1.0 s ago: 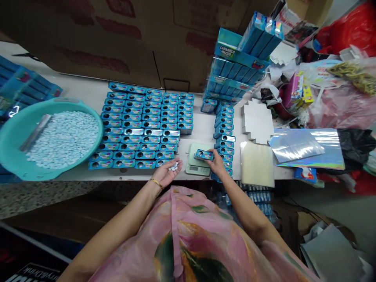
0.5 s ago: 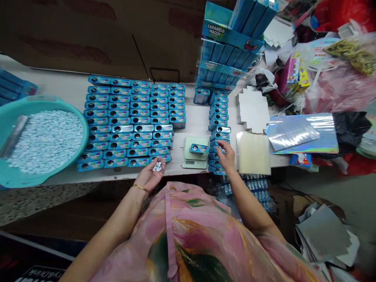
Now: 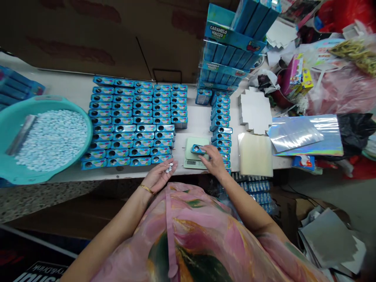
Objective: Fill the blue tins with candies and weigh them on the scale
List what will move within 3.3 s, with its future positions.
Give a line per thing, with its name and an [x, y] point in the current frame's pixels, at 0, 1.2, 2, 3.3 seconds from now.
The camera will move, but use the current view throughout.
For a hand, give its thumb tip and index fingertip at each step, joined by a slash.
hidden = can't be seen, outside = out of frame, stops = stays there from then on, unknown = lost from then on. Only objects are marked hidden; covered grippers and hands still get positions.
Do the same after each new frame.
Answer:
blue candy tin: [199, 150] [180, 129] stops
blue candy tin: [204, 96] [204, 96] [200, 106] [197, 148]
handful of pale blue candies: [169, 168] [150, 176] [145, 180] [161, 182]
left hand: [170, 166]/[172, 159] [150, 173]/[153, 164] [145, 176]/[147, 169] [163, 174]/[165, 172]
right hand: [199, 157]/[197, 149] [184, 133]/[181, 126] [206, 109]/[202, 110] [167, 182]/[163, 179]

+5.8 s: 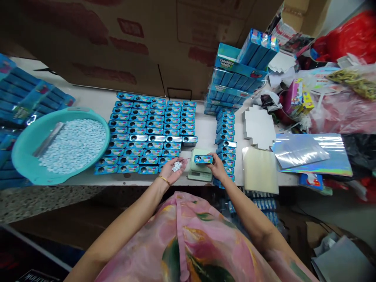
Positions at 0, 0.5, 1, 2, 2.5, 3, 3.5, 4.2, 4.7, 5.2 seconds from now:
blue candy tin: [203, 160] [207, 162] [207, 162] [207, 162] [205, 161] [207, 162] [206, 162] [203, 114] stops
handful of pale blue candies: [177, 166] [167, 182] [168, 183] [185, 178] [191, 170] [163, 176] [168, 180] [144, 191] [152, 185] [162, 182]
left hand: [178, 159]/[182, 158] [167, 175]/[173, 170] [169, 175]/[175, 169] [186, 171]/[190, 170] [193, 166]/[198, 162] [166, 171]/[169, 164] [172, 176]/[175, 167] [149, 186]/[146, 174] [155, 179]/[156, 170] [168, 175]/[170, 168]
right hand: [207, 163]/[207, 156] [224, 164]/[221, 157] [227, 164]/[222, 160] [191, 176]/[186, 173] [203, 163]/[201, 162] [222, 158]/[219, 156] [214, 161]/[213, 155] [206, 117]/[205, 111] [227, 165]/[226, 160] [222, 186]/[219, 183]

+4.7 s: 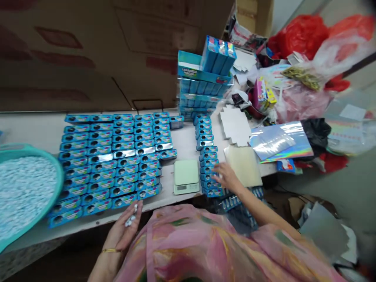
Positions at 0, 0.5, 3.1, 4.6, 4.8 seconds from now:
blue candy tin: [215, 192] [204, 196] [181, 177] [189, 174] [189, 173]
handful of pale blue candies: [131, 219] [142, 213] hidden [153, 200] [151, 202]
left hand: [134, 210]/[134, 198] [148, 202]/[150, 194] [177, 170]/[180, 171] [155, 190]/[158, 187] [153, 194]/[157, 189]
right hand: [211, 174]/[209, 168] [210, 197]/[206, 194] [178, 192]/[168, 190] [200, 179]/[199, 165] [212, 175]/[209, 168]

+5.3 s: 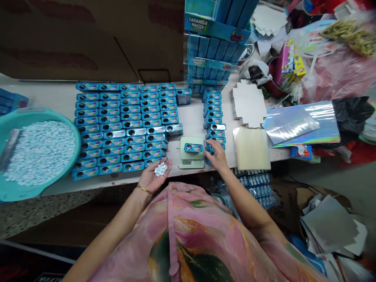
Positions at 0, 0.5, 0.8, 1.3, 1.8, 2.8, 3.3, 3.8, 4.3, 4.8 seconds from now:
blue candy tin: [193, 147] [193, 147] [191, 148] [185, 153] [191, 149] [191, 150] [191, 150] [190, 149] [190, 119] [185, 101]
handful of pale blue candies: [160, 169] [166, 166] [168, 166] [172, 160] [168, 166] [164, 178] [156, 177] [153, 176] [142, 176] [145, 175]
left hand: [160, 162]/[164, 158] [166, 160]/[170, 157] [169, 157]/[172, 157] [173, 150]/[175, 152] [168, 159]/[170, 157] [164, 171]/[168, 169] [155, 171]/[159, 167] [151, 168]/[155, 164] [141, 169]/[146, 162] [144, 169]/[150, 162]
right hand: [205, 151]/[205, 141] [195, 151]/[193, 143] [193, 153]/[189, 144] [187, 157]/[182, 148] [182, 164]/[177, 157] [184, 157]/[180, 157] [207, 148]/[203, 144] [193, 157]/[192, 140] [192, 124]/[191, 116] [214, 137]/[212, 132]

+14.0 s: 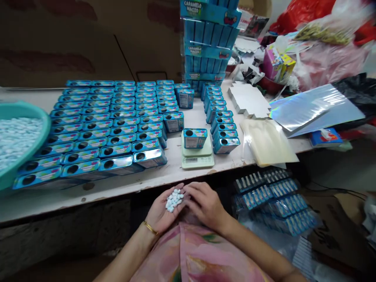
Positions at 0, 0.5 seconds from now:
handful of pale blue candies: [174, 200] [179, 173]
left hand: [174, 189]/[181, 185] [180, 162]/[182, 159]
right hand: [189, 199]/[182, 188] [183, 169]/[180, 167]

